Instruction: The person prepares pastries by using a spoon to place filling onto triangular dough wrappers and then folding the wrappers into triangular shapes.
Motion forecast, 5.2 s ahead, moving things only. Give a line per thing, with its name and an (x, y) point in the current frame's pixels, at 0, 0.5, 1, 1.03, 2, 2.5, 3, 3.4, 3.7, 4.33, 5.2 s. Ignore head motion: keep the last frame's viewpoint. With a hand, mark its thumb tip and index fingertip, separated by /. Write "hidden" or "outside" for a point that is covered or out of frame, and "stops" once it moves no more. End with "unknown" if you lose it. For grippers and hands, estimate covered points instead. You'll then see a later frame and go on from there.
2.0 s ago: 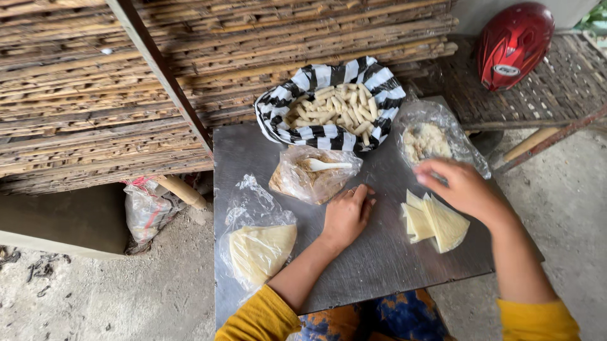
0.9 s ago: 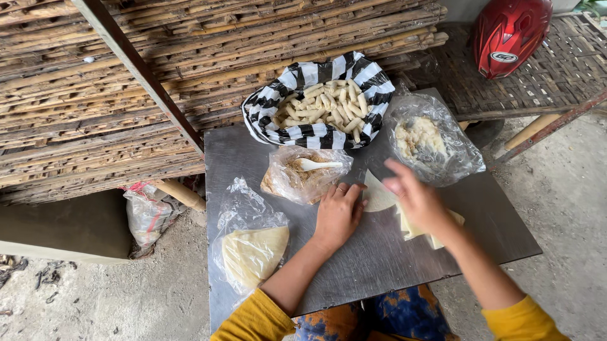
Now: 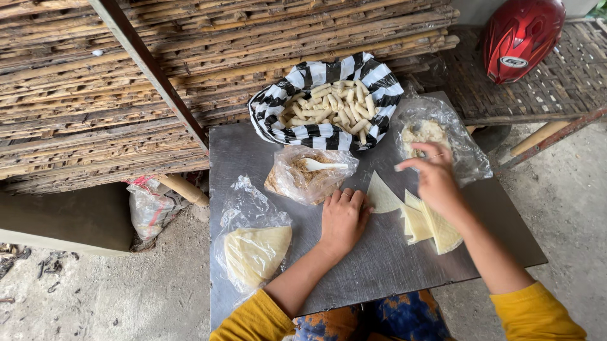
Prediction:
right hand: (427, 177)/(401, 171) (399, 195)/(377, 179) (405, 198)/(384, 182) (405, 197)/(384, 182) (403, 189)/(379, 177) (399, 191)/(376, 183) (400, 196)/(378, 182) (402, 190)/(379, 179) (399, 205)/(382, 189) (351, 163)/(353, 158) (339, 156)/(338, 151)

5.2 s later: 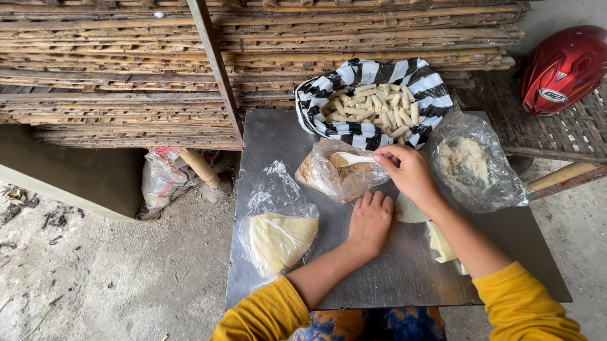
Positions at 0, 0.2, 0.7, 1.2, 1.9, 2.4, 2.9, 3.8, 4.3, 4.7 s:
white plastic spoon: (357, 159) (362, 161) (422, 191) (426, 209) (365, 158) (361, 168) stops
triangular dough wrapper: (409, 210) (409, 210) (409, 210) (409, 210) (409, 210) (410, 205) (412, 203) (406, 199) stops
left hand: (397, 215)/(387, 207) (398, 216)/(385, 203) (395, 216)/(387, 207) (397, 216)/(391, 207) (395, 220)/(394, 201) (397, 223)/(398, 210) (399, 215)/(401, 213) (394, 205)/(392, 201) (402, 199)/(390, 199) (402, 202)/(395, 199)
right hand: (376, 158)/(375, 154) (381, 162)/(382, 157) (456, 202)/(452, 197) (460, 223)/(458, 217) (392, 162)/(389, 155) (422, 214)/(431, 209) (412, 224)/(420, 203) (410, 205)/(415, 202) stops

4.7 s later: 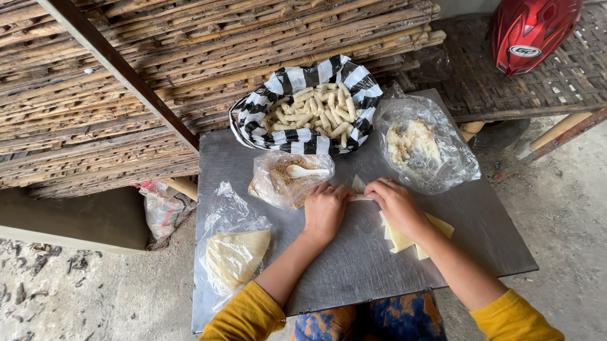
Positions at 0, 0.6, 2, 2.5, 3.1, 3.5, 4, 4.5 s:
triangular dough wrapper: hidden hidden hidden hidden (415, 218) (337, 212) (353, 176) (352, 187)
small bunch of triangular dough wrappers: hidden hidden (429, 239) (429, 239) (421, 208) (347, 199) (330, 179) (344, 186)
left hand: (354, 197)/(347, 195) (349, 188)/(347, 187) (341, 198)/(343, 192) (350, 207)/(358, 206) (356, 203)/(362, 201) (335, 181)/(355, 188) (324, 186)/(331, 178) (337, 195)/(344, 181)
right hand: (367, 197)/(370, 192) (366, 194)/(365, 188) (416, 144)/(434, 143) (406, 177)/(399, 171) (434, 201)/(428, 197) (356, 188)/(353, 185) (360, 181)/(357, 173) (355, 183)/(351, 170)

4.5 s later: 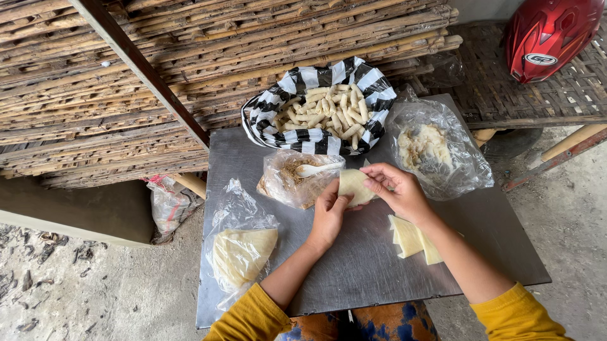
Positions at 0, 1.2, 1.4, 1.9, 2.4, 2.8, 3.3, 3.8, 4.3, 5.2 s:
small bunch of triangular dough wrappers: (356, 187) (360, 213) (355, 233) (355, 244) stops
left hand: (347, 195)/(355, 181) (356, 191)/(359, 194) (360, 207)/(359, 209) (373, 219)/(371, 200) (377, 222)/(367, 200) (376, 220)/(365, 207) (374, 217)/(364, 205) stops
right hand: (366, 184)/(362, 171) (399, 158)/(395, 148) (445, 153)/(430, 141) (447, 170)/(420, 160) (452, 171)/(428, 155) (449, 168)/(427, 147) (448, 167)/(425, 154) (444, 170)/(423, 157) (386, 184)/(368, 182) (399, 189)/(378, 178)

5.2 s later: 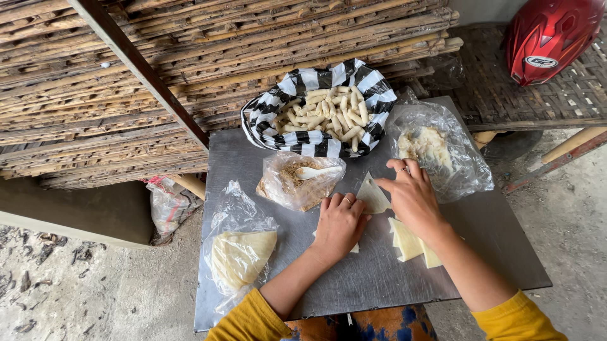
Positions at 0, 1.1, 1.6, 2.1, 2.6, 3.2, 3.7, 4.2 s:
right hand: (398, 191)/(377, 180) (399, 185)/(368, 173) (401, 189)/(373, 175) (392, 191)/(383, 189) (393, 195)/(377, 193) (397, 181)/(371, 172) (404, 186)/(379, 180) (383, 194)/(381, 190)

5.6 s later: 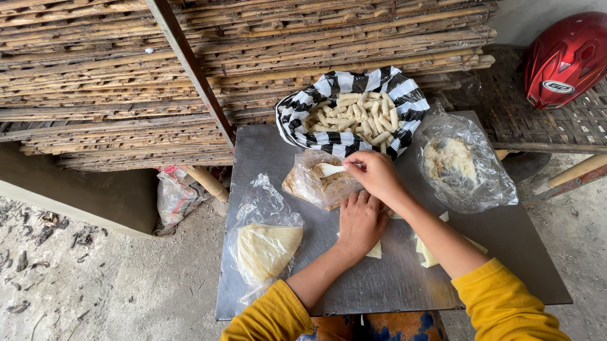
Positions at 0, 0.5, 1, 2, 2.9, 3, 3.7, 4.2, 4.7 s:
white plastic spoon: (336, 169) (391, 175) (405, 206) (342, 169) stops
triangular dough wrapper: (394, 212) (394, 212) (394, 212) (395, 201) (392, 196) (391, 195) (391, 192) (394, 196) (393, 201)
left hand: (388, 213)/(376, 203) (382, 212)/(377, 199) (382, 210)/(378, 195) (386, 216)/(387, 208) (384, 198)/(381, 195) (385, 197)/(379, 194) (387, 199)/(383, 196) stops
right hand: (346, 165)/(346, 162) (417, 181)/(413, 175) (439, 219)/(433, 209) (391, 175)/(389, 161) (400, 202)/(406, 191) (397, 199)/(404, 188) (398, 201)/(398, 197) (399, 204)/(399, 200) (397, 206)/(399, 200)

